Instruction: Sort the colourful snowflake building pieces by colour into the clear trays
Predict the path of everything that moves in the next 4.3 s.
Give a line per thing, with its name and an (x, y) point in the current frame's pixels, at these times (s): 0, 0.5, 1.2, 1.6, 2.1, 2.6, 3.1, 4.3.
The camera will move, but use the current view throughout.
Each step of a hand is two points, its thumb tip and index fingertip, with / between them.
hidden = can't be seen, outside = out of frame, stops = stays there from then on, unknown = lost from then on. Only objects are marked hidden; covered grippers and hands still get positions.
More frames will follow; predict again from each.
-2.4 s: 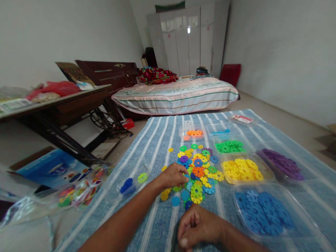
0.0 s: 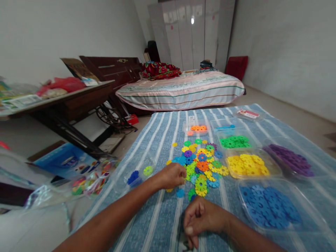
left hand: (182, 182)/(183, 184) (176, 197)/(178, 195) (209, 126)/(209, 127) (181, 164)/(183, 163) (182, 168)/(183, 164) (182, 171)/(185, 167) (181, 172)/(186, 168) (182, 165)/(185, 164)
right hand: (188, 235)/(186, 239) (187, 236)/(186, 239) (184, 232)/(179, 232) (188, 236)/(186, 239) (188, 234)/(188, 240) (188, 235)/(187, 239) (189, 234)/(187, 238) (188, 233)/(183, 233)

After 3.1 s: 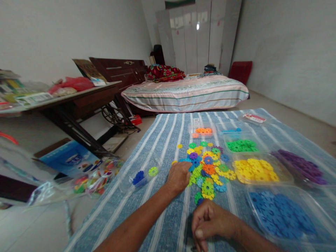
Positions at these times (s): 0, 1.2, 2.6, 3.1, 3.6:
left hand: (187, 173)/(191, 170) (188, 167)/(191, 166) (225, 121)/(221, 119) (210, 132)/(209, 129) (205, 139)/(207, 140)
right hand: (199, 238)/(195, 243) (197, 237)/(190, 237) unknown

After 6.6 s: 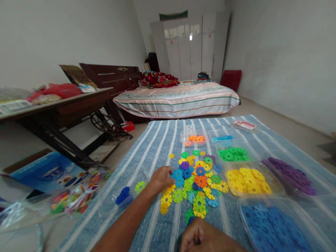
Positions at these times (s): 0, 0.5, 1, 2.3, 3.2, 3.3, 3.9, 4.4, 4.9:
yellow snowflake piece: hidden hidden hidden (171, 186) (172, 188) (172, 188) (225, 171) hidden hidden
left hand: (172, 182)/(172, 179) (197, 156)/(196, 158) (202, 152)/(202, 154) (167, 190)/(171, 186) (168, 193)/(169, 190) (168, 194)/(169, 190) (219, 169)/(219, 163) (170, 184)/(172, 186) (170, 191)/(168, 189)

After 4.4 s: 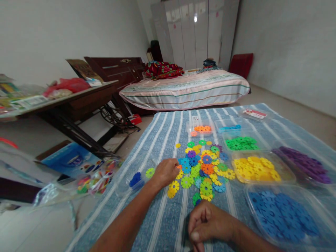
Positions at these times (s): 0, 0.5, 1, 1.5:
yellow snowflake piece: (180, 174) (179, 174) (237, 157) hidden
left hand: (177, 170)/(179, 172) (176, 176)/(175, 175) (220, 156)/(219, 153) (172, 188)/(172, 188)

